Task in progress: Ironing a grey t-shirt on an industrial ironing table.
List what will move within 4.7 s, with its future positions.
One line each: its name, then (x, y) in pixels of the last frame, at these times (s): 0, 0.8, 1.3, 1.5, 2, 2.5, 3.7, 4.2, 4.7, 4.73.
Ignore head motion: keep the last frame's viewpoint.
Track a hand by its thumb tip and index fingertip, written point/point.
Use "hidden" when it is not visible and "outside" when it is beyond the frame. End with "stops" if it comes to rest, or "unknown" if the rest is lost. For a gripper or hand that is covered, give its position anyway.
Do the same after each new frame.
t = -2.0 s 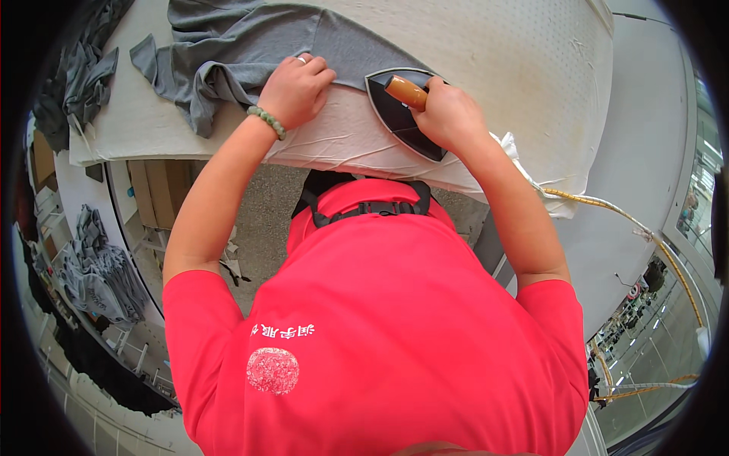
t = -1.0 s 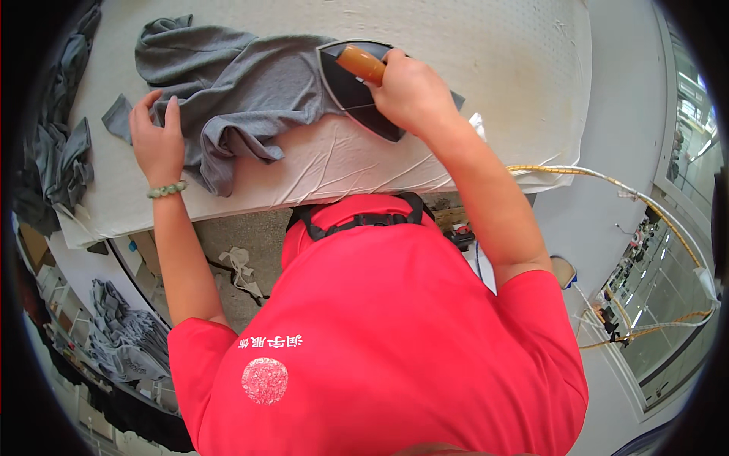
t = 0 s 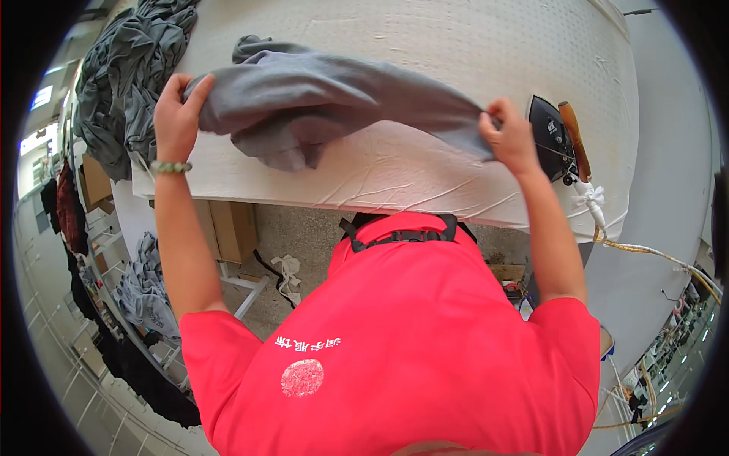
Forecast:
grey hooded MERCI shirt: (302, 100) (376, 164) (382, 163) (372, 183) (372, 201) (371, 171) (394, 183) (375, 180) (362, 174) (360, 173)
left hand: (212, 85)/(203, 91) (359, 252)/(350, 253) (351, 251)/(345, 251) (298, 252)/(294, 249) (339, 302)/(340, 298) (348, 227)/(333, 214) (380, 270)/(377, 264) (370, 291)/(366, 285) (303, 269)/(296, 262) (303, 267)/(296, 260)
right hand: (485, 120)/(494, 117) (454, 191)/(457, 185) (486, 156)/(487, 155) (484, 169)/(484, 168) (462, 161)/(460, 155) (435, 122)/(433, 116) (487, 126)/(489, 120) (398, 131)/(396, 126) (378, 117)/(378, 114) (377, 117)/(378, 115)

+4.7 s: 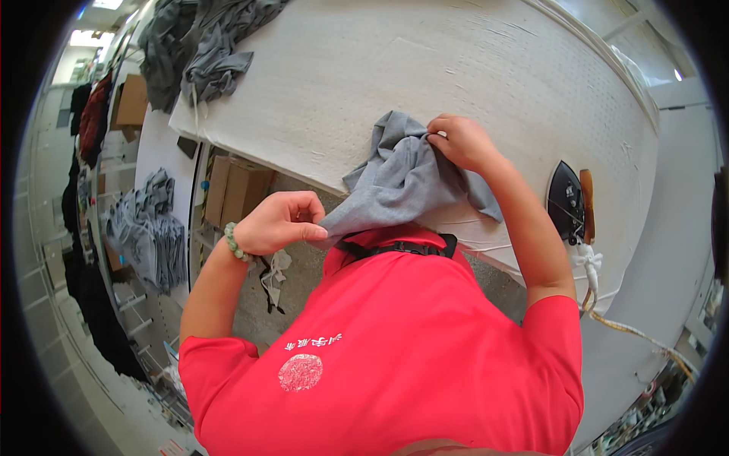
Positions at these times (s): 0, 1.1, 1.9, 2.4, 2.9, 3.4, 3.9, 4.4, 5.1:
grey hooded MERCI shirt: (404, 177) outside (568, 125) (467, 90) (466, 99) (449, 105) (448, 103) (448, 101) (456, 101)
right hand: (431, 138)/(430, 137) (640, 105)/(643, 103) (608, 235)/(610, 236) (396, 155)/(405, 151) (362, 165)/(367, 158) (369, 188)/(371, 179) (494, 174)/(497, 180) (487, 181)/(489, 187) (489, 192)/(496, 196)

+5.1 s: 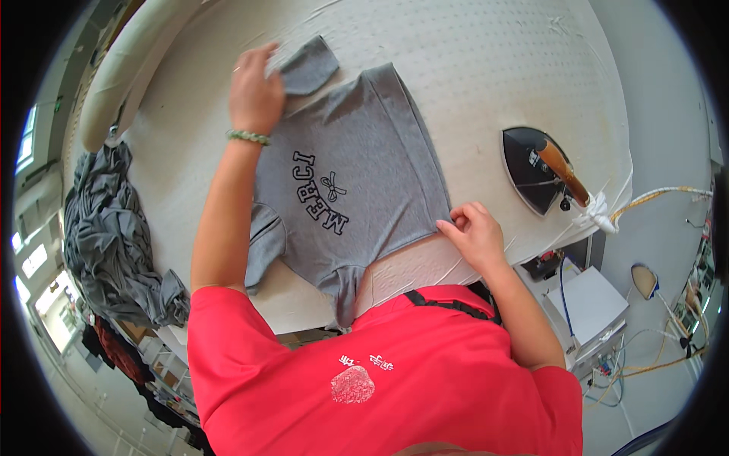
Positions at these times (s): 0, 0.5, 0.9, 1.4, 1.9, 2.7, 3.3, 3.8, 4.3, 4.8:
grey hooded MERCI shirt: (339, 180) (341, 185) (341, 200) (338, 190) (342, 197) (347, 185) (350, 186) (355, 189) (358, 186) (342, 177)
left hand: (275, 72)/(278, 51) (342, 95)/(375, 90) (318, 143)/(362, 156) (304, 91)/(302, 91) (333, 70)/(339, 69) (376, 89)/(374, 75) (391, 96)/(386, 90) (383, 65)/(373, 61) (389, 71)/(381, 64) (414, 135)/(409, 103)
right hand: (446, 221)/(456, 217) (428, 239)/(441, 233) (434, 239)/(445, 238) (436, 243)/(441, 246) (439, 271)/(448, 257) (395, 92)/(405, 97) (401, 101)/(409, 104) (438, 237)/(445, 230) (446, 212)/(453, 205) (415, 112)/(418, 112)

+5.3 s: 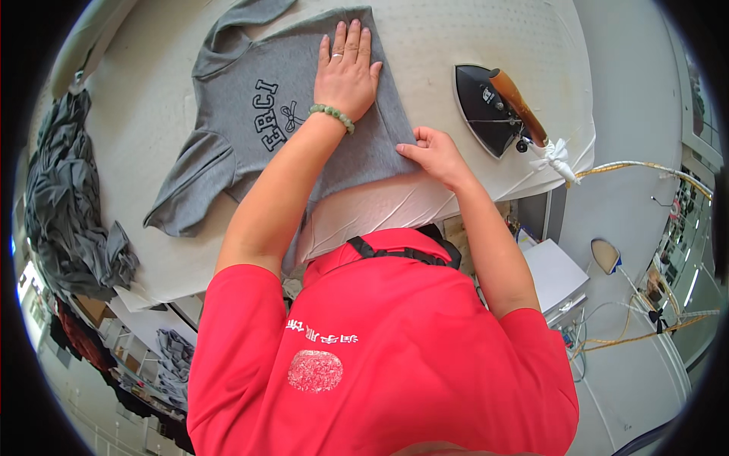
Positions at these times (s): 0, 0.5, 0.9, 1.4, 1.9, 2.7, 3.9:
left hand: (379, 68)/(368, 35) (403, 138)/(396, 110) (265, 225)/(255, 232) (334, 171)/(326, 152) (388, 134)/(374, 104) (382, 125)/(372, 100) (380, 121)/(372, 98)
right hand: (401, 147)/(403, 140) (324, 59)/(334, 20) (376, 139)/(375, 105) (393, 132)/(391, 103) (391, 119)/(395, 104) (392, 148)/(397, 133) (392, 162)/(402, 153)

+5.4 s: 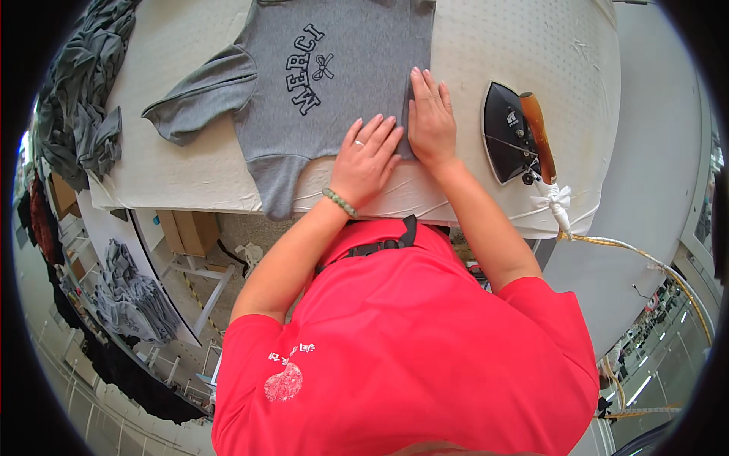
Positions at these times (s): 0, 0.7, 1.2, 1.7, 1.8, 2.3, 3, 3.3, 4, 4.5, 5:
grey hooded MERCI shirt: (330, 71) (330, 71) (330, 71) (330, 71) (330, 71) (326, 85) (332, 71) (324, 80) (325, 81) (332, 66) (331, 67)
left hand: (396, 154)/(400, 125) (405, 112)/(414, 79) (414, 111)/(417, 64) (415, 115)/(417, 75) (414, 121)/(416, 82) outside (250, 165)/(252, 164) (258, 151)/(264, 158) (262, 144)/(262, 151) (260, 145)/(261, 154) (258, 146)/(253, 155)
right hand: (410, 98)/(415, 71) (419, 98)/(422, 80) (421, 73)/(427, 73) (417, 48)/(424, 33) (405, 31)/(420, 8) (387, 40)/(413, 5) outside (236, 106)/(220, 119) (241, 107)/(240, 105) (319, 142)/(323, 136) (306, 143)/(310, 136)

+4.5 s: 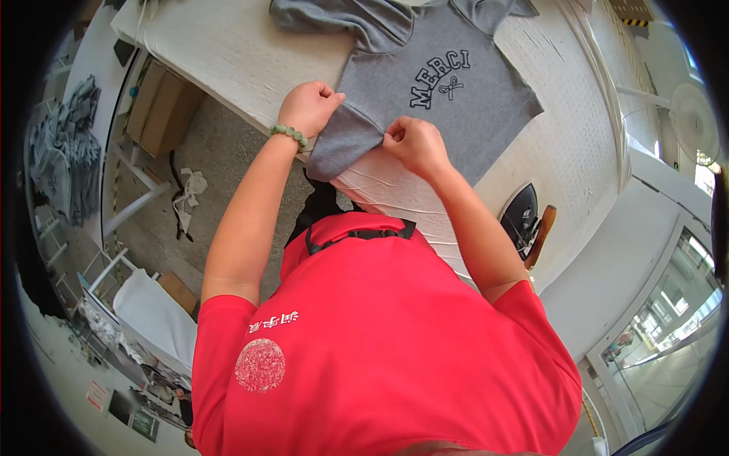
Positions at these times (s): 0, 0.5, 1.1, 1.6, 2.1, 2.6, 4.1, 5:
black steam iron with wooden handle: (526, 225) (526, 225) (526, 225) (526, 225) (526, 225) (526, 225) (526, 225) (502, 120)
left hand: (340, 97)/(330, 104) (334, 96)/(321, 99) (318, 137)/(308, 133) (331, 101)/(320, 98) (416, 17)/(412, 7) (402, 15)/(390, 14) outside (393, 4)/outside
right hand: (390, 134)/(395, 132) (379, 127)/(384, 123) (347, 107)/(338, 81) (374, 128)/(373, 118) (446, 11)/(445, 7) (445, 0)/outside (492, 58)/(496, 59) (517, 118)/(525, 131)

